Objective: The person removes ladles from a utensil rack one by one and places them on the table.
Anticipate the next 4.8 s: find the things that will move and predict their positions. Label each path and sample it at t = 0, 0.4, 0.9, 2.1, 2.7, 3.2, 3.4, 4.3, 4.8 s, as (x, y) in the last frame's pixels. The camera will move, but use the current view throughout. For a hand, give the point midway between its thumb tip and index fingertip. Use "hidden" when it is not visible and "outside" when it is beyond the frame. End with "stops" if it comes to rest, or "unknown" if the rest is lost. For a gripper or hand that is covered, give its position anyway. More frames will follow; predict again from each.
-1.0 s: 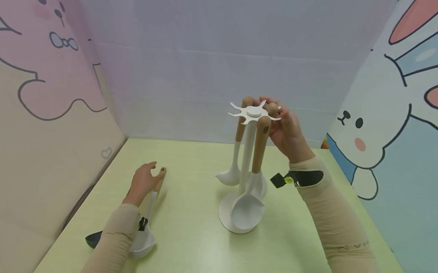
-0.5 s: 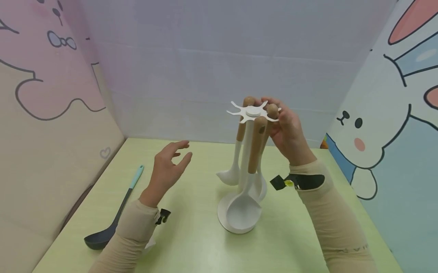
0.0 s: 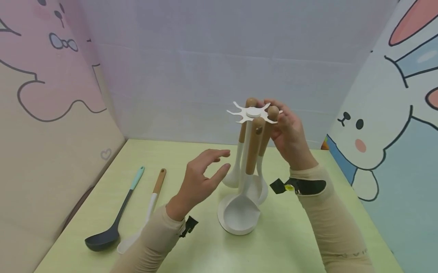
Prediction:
white ladle with wooden handle: (248, 179) (248, 179) (243, 176) (239, 175) (238, 175) (237, 174) (237, 174) (236, 176) (229, 177)
left hand: (228, 160) (243, 168) (247, 171) (243, 173) (242, 173) (242, 171) (241, 171) (239, 174) (234, 175)

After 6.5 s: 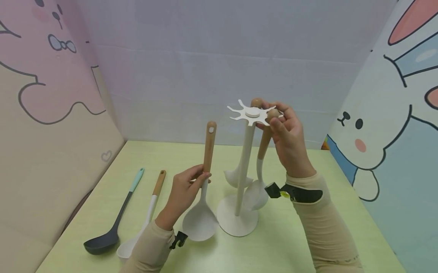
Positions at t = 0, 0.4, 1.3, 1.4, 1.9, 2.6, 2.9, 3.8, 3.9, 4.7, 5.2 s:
white ladle with wooden handle: (205, 183) (201, 186) (196, 192) (195, 192) (193, 195) (191, 197) (189, 198) (188, 200) (188, 201) (186, 204) (185, 205)
left hand: (209, 173) (206, 175) (200, 178) (199, 179) (196, 181) (194, 183) (193, 183) (192, 185) (192, 185) (190, 189) (189, 190)

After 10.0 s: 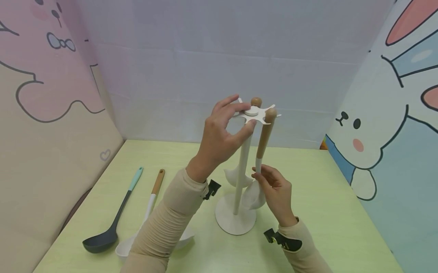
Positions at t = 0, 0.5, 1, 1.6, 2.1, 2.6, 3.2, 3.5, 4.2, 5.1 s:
white ladle with wooden handle: (259, 162) (261, 162) (263, 161) (264, 162) (268, 161) (271, 161) (276, 161) (278, 161) (282, 164) (278, 181)
white utensil rack: (243, 162) (243, 163) (242, 162) (242, 162) (241, 162) (242, 162) (240, 163) (239, 163) (235, 163) (234, 164)
left hand: (250, 116) (249, 116) (248, 115) (248, 115) (247, 114) (247, 114) (243, 113) (242, 113) (237, 113) (236, 113)
right hand: (255, 171) (257, 171) (259, 169) (261, 169) (264, 170) (267, 169) (271, 169) (274, 169) (277, 168) (274, 182)

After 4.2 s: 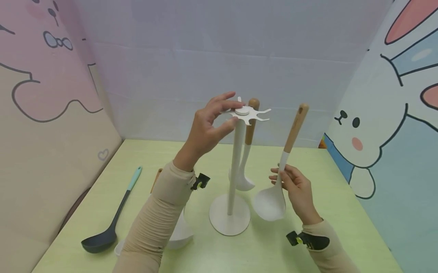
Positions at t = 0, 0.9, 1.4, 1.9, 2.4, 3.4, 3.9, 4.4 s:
white ladle with wooden handle: (282, 164) (278, 181) (274, 194) (271, 197) (269, 198) stops
right hand: (277, 168) (274, 181) (271, 193) (268, 198) (265, 198) (262, 203) (265, 205) (269, 192)

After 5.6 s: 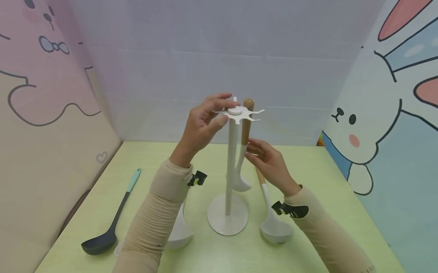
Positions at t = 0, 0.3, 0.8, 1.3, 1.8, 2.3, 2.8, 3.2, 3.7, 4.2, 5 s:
white ladle with wooden handle: (244, 149) (244, 151) (244, 152) (244, 154) (244, 154) (244, 155) (245, 154) (246, 152) (247, 152) (253, 152) (276, 149)
white utensil rack: (231, 163) (229, 163) (228, 163) (225, 164) (224, 164) (222, 163) stops
left hand: (229, 111) (227, 111) (226, 111) (223, 112) (219, 110) (217, 111) (217, 111) (216, 111) (215, 110) (215, 102) (209, 117)
right hand: (245, 148) (243, 149) (238, 156) (238, 163) (238, 164) (238, 163) (239, 162) (240, 160) (242, 160) (248, 160) (269, 156)

